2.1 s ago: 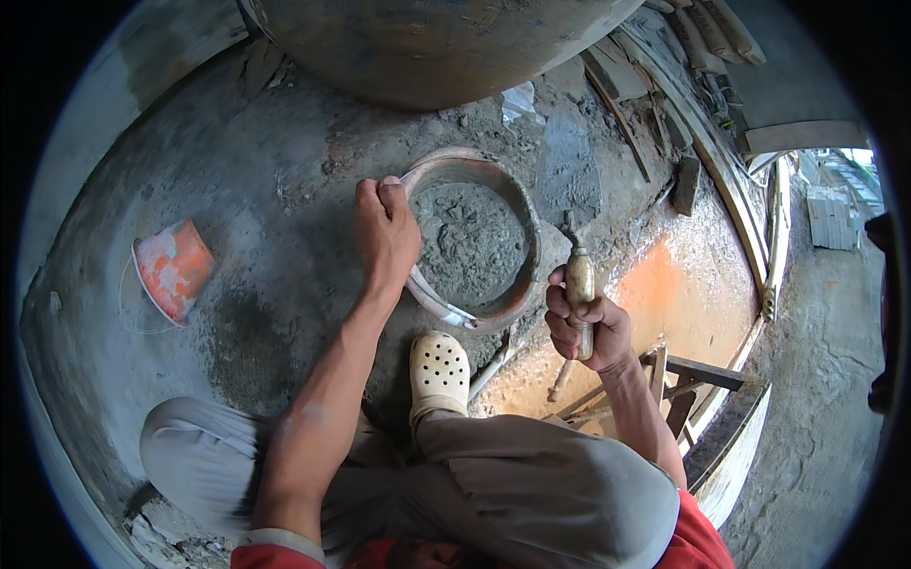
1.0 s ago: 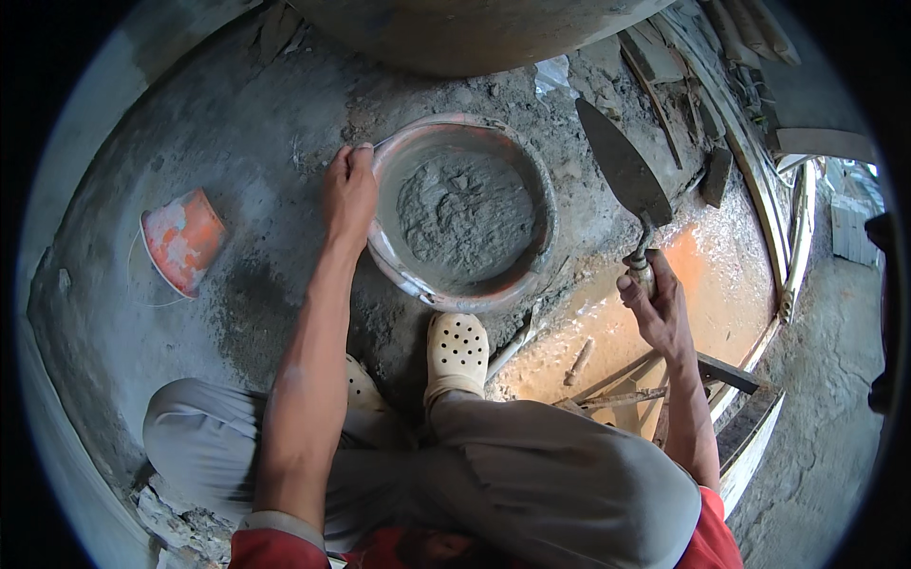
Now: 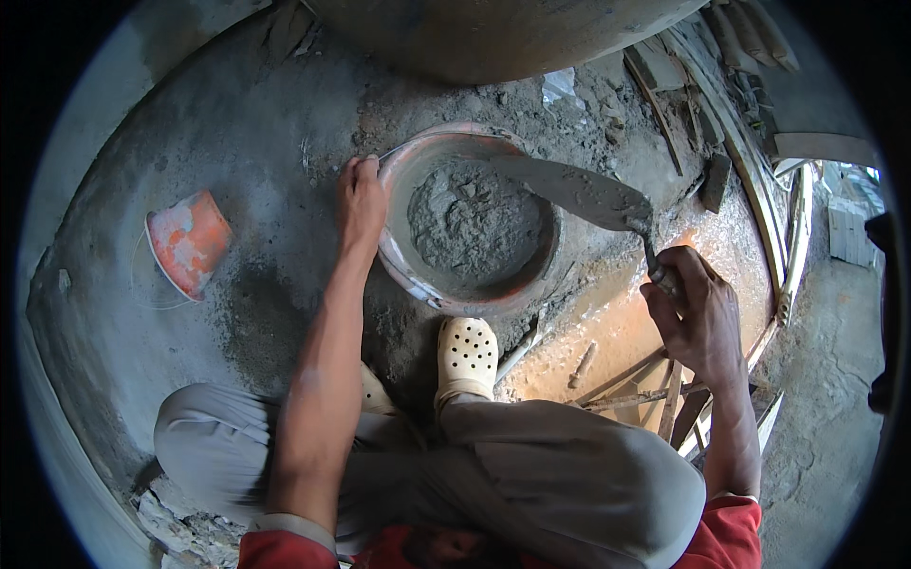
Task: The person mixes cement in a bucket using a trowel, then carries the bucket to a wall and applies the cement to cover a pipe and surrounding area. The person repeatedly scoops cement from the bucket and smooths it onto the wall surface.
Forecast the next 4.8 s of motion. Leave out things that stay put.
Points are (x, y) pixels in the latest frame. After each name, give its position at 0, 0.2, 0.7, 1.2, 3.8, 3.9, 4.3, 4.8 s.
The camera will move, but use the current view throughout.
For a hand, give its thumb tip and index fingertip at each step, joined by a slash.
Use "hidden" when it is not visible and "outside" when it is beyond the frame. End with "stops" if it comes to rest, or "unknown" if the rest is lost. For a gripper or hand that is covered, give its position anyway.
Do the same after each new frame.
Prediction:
orange bucket of wet cement: (468, 219) (459, 225) (455, 226) hidden (825, 248) (818, 250) (818, 277) (830, 261)
wooden-handled steel trowel: (598, 203) (648, 232) (662, 246) (854, 438) (837, 278) (830, 285) hidden hidden
left hand: (368, 157)/(374, 162) (356, 169)/(360, 174) (408, 201)/(411, 222) unknown
right hand: (651, 293)/(664, 272) (611, 289)/(635, 268) (629, 360)/(641, 349) unknown

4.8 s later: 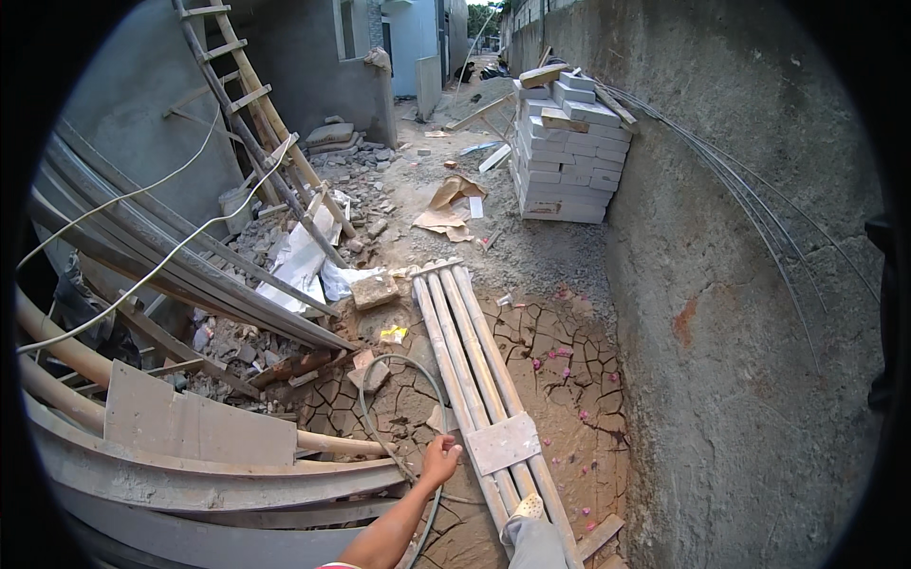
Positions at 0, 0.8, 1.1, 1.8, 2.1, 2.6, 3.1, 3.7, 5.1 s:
orange bucket of wet cement: outside (584, 348) (528, 294) (428, 153) (388, 122) (354, 104) (320, 105) (282, 105) (223, 140)
wooden-handled steel trowel: hidden (638, 351) (560, 251) (442, 138) (405, 104) (359, 93) (321, 97) (279, 101) (280, 143)
left hand: (458, 447)/(452, 440) (367, 292)/(367, 296) (360, 226)/(360, 231) (415, 146)/(420, 150) (401, 121)/(404, 125) (354, 100)/(354, 104) (321, 101)/(320, 104) (281, 103)/(282, 105) (214, 134)/(217, 134)
right hand: (577, 565)/(569, 562) (628, 336)/(619, 344) (553, 286)/(548, 292) (437, 144)/(438, 145) (403, 109)/(404, 110) (363, 98)/(364, 98) (325, 101)/(326, 102) (285, 103)/(285, 104) (280, 143)/(283, 143)

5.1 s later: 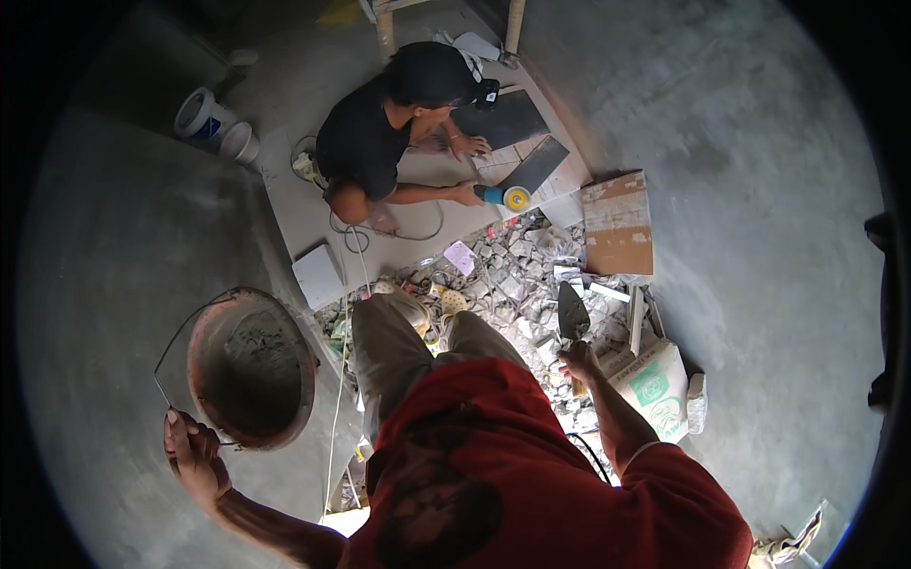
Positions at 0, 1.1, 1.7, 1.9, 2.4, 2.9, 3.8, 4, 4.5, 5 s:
orange bucket of wet cement: (251, 370) (221, 276) (185, 205) (164, 174) (135, 121) (149, 59) outside outside hidden hidden
wooden-handled steel trowel: (572, 320) (549, 293) (399, 180) (369, 159) (324, 90) (297, 52) outside outside outside outside
left hand: (169, 413)/(189, 432) (139, 291)/(149, 311) (144, 223)/(149, 242) (132, 191)/(136, 209) (105, 133)/(106, 144) (143, 58)/(139, 74) outside outside unknown
right hand: (557, 352)/(565, 355) (532, 333)/(546, 333) (411, 230)/(416, 219) (380, 205)/(382, 197) (328, 131)/(329, 122) (287, 91)/(287, 88) (264, 5)/(270, 3) outside outside outside

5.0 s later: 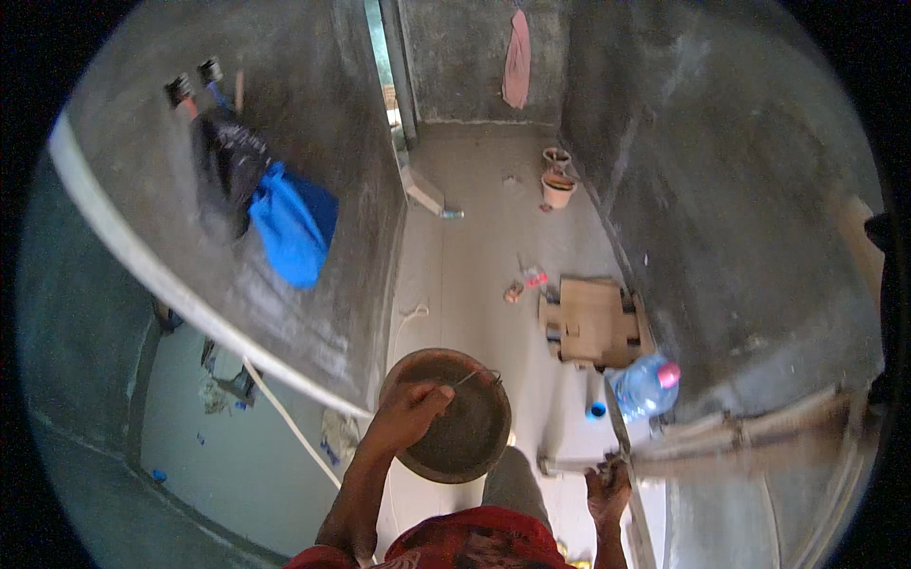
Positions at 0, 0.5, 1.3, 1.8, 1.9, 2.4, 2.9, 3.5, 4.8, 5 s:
orange bucket of wet cement: (447, 415) (455, 183) (447, 94) (418, 81) (409, 77) (371, 75) (350, 78) (361, 68) (412, 51) (424, 56)
wooden-handled steel trowel: (619, 430) (579, 226) (522, 135) (504, 112) (483, 112) (386, 78) (359, 73) (362, 62) (424, 42) (438, 46)
left hand: (446, 388)/(441, 407) (448, 170)/(447, 182) (443, 89)/(444, 96) (416, 77)/(415, 83) (408, 73)/(408, 79) (369, 73)/(369, 76) (352, 75)/(349, 78) (358, 68)/(356, 70) (394, 67)/(394, 69) (396, 76)/(396, 78)
right hand: (590, 472)/(604, 465) (570, 251)/(581, 255) (529, 190)/(539, 196) (494, 121)/(500, 124) (482, 121)/(488, 120) (388, 82)/(390, 82) (357, 77)/(357, 79) (360, 65)/(362, 67) (417, 47)/(418, 48) (432, 52)/(432, 52)

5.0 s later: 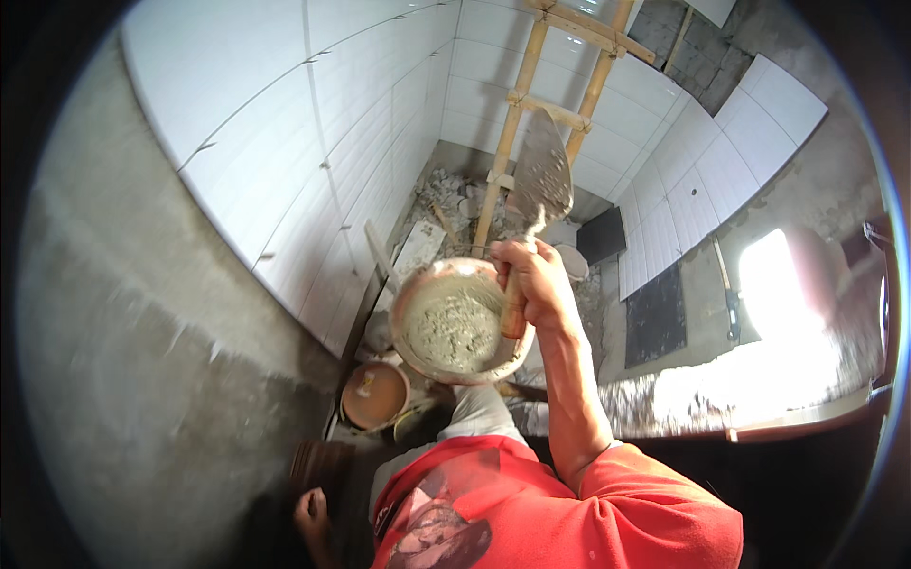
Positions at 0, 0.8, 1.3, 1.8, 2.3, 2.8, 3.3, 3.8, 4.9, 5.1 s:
orange bucket of wet cement: (460, 321) (586, 207) (588, 217) (610, 222) (617, 251) (630, 247) (630, 246) (634, 246) (606, 243) (609, 247)
wooden-handled steel trowel: (539, 189) (626, 188) (631, 188) (680, 249) (633, 285) (619, 270) (614, 258) (653, 279) (699, 295) (626, 289)
left hand: (319, 492)/(317, 492) (466, 208)/(462, 214) (583, 219)/(588, 223) (611, 221)/(617, 217) (616, 232)/(622, 237) (633, 234)/(639, 241) (632, 231)/(639, 239) (633, 232)/(640, 237) (598, 224)/(602, 226) (602, 230)/(606, 232)
right hand: (498, 247)/(501, 256) (589, 197)/(591, 202) (606, 195)/(609, 203) (645, 234)/(643, 243) (613, 284)/(615, 296) (612, 275)/(610, 286) (605, 266)/(602, 279) (649, 288)/(651, 298) (706, 309)/(706, 315) (637, 311)/(639, 315)

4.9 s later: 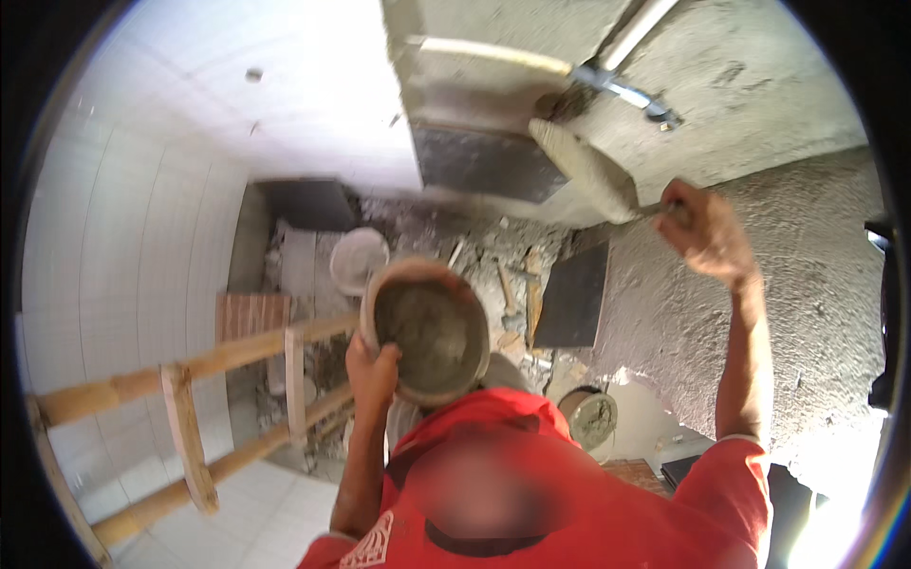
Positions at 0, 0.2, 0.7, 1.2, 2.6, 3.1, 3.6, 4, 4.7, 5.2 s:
orange bucket of wet cement: (426, 331) (438, 331) (451, 322) (437, 326) (427, 328) stops
wooden-handled steel trowel: (595, 178) (517, 298) (457, 322) (487, 309) (608, 134) (622, 162) (597, 116) (546, 142) (632, 149) (534, 167)
left hand: (391, 352)/(383, 331) (403, 347)/(398, 326) (419, 347)/(412, 319) (404, 352)/(396, 326) (392, 356)/(382, 329) (394, 354)/(386, 325) (393, 357)/(384, 330) stops
right hand: (661, 217)/(667, 218) (581, 310)/(584, 303) (499, 335)/(500, 323) (545, 324)/(549, 311) (648, 165)/(651, 157) (662, 203)/(667, 197) (642, 148)/(644, 150) (587, 162)/(591, 153) (664, 186)/(669, 183) (621, 202)/(618, 200)

